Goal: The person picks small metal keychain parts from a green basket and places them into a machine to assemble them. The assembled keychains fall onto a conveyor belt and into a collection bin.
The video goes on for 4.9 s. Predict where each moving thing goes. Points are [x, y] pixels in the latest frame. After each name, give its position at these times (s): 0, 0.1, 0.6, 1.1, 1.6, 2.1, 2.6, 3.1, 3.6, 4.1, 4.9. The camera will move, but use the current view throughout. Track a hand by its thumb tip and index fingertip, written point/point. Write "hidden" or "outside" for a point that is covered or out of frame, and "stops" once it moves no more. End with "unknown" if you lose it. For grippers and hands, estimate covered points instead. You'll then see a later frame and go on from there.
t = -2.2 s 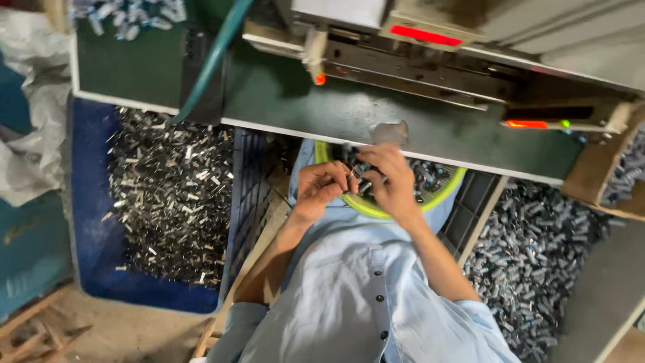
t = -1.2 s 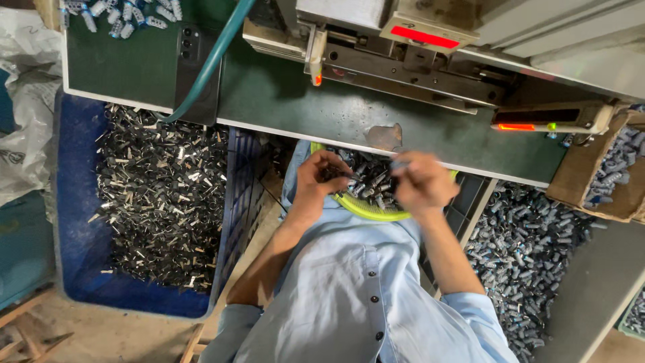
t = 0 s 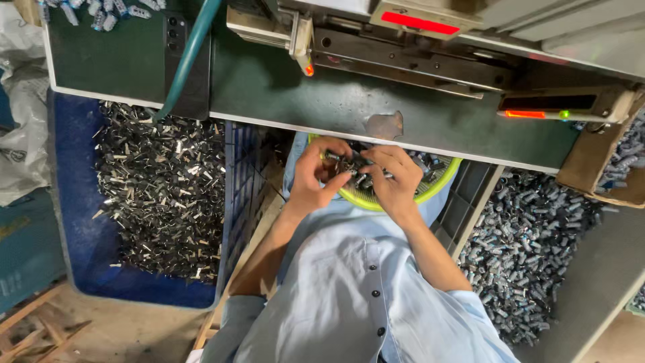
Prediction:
handful of dark metal clips: [335, 163] [333, 157] [336, 173] [326, 177] [321, 177] [335, 178] [331, 181] hidden hidden hidden hidden
small grey-blue keychain part: [364, 167] [360, 159] [369, 155] hidden hidden hidden hidden hidden hidden hidden hidden
small grey-blue keychain part: hidden hidden hidden hidden hidden [360, 172] [376, 160] [400, 146] hidden hidden hidden
left hand: [347, 177]/[339, 152] [346, 166]/[342, 146] [344, 169]/[349, 160] [320, 162]/[324, 165] [348, 181]/[331, 179] [347, 188]/[337, 177] [350, 176]/[350, 167] [179, 216]/[157, 202] [159, 211]/[128, 196] [137, 208]/[121, 193] [122, 223]/[114, 227]
right hand: [373, 161]/[368, 153] [378, 162]/[366, 154] [367, 155]/[381, 154] [444, 35]/[438, 35] [441, 39]/[433, 33] [353, 170]/[356, 161] [374, 157]/[392, 154] [395, 148]/[416, 139] [427, 47]/[422, 44] [366, 164]/[354, 160] [367, 181]/[354, 175]

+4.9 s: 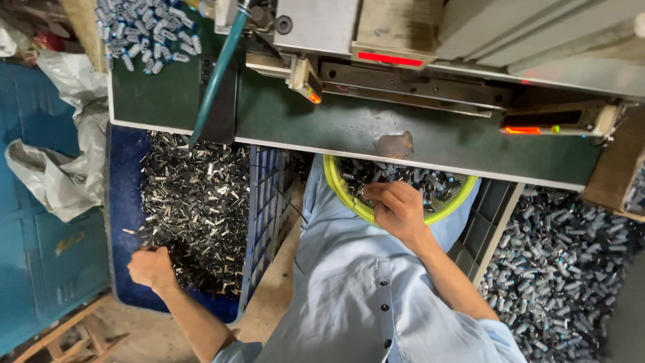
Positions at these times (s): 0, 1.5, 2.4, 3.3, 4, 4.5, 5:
small grey-blue keychain part: hidden hidden hidden hidden [371, 180] [426, 147] hidden
few dark metal clips: hidden hidden hidden hidden [346, 182] [316, 147] [335, 139]
left hand: [159, 238]/[152, 241] [370, 47]/[366, 38] [293, 199]/[292, 188] [324, 203]/[328, 199] [362, 180]/[362, 177] [346, 144]/[330, 148] [362, 123]/[340, 137]
right hand: [382, 200]/[368, 194] [391, 201]/[385, 199] [388, 192]/[388, 191] [370, 189]/[360, 169] [374, 179]/[384, 178] [423, 147]/[431, 138] [438, 72]/[432, 63]

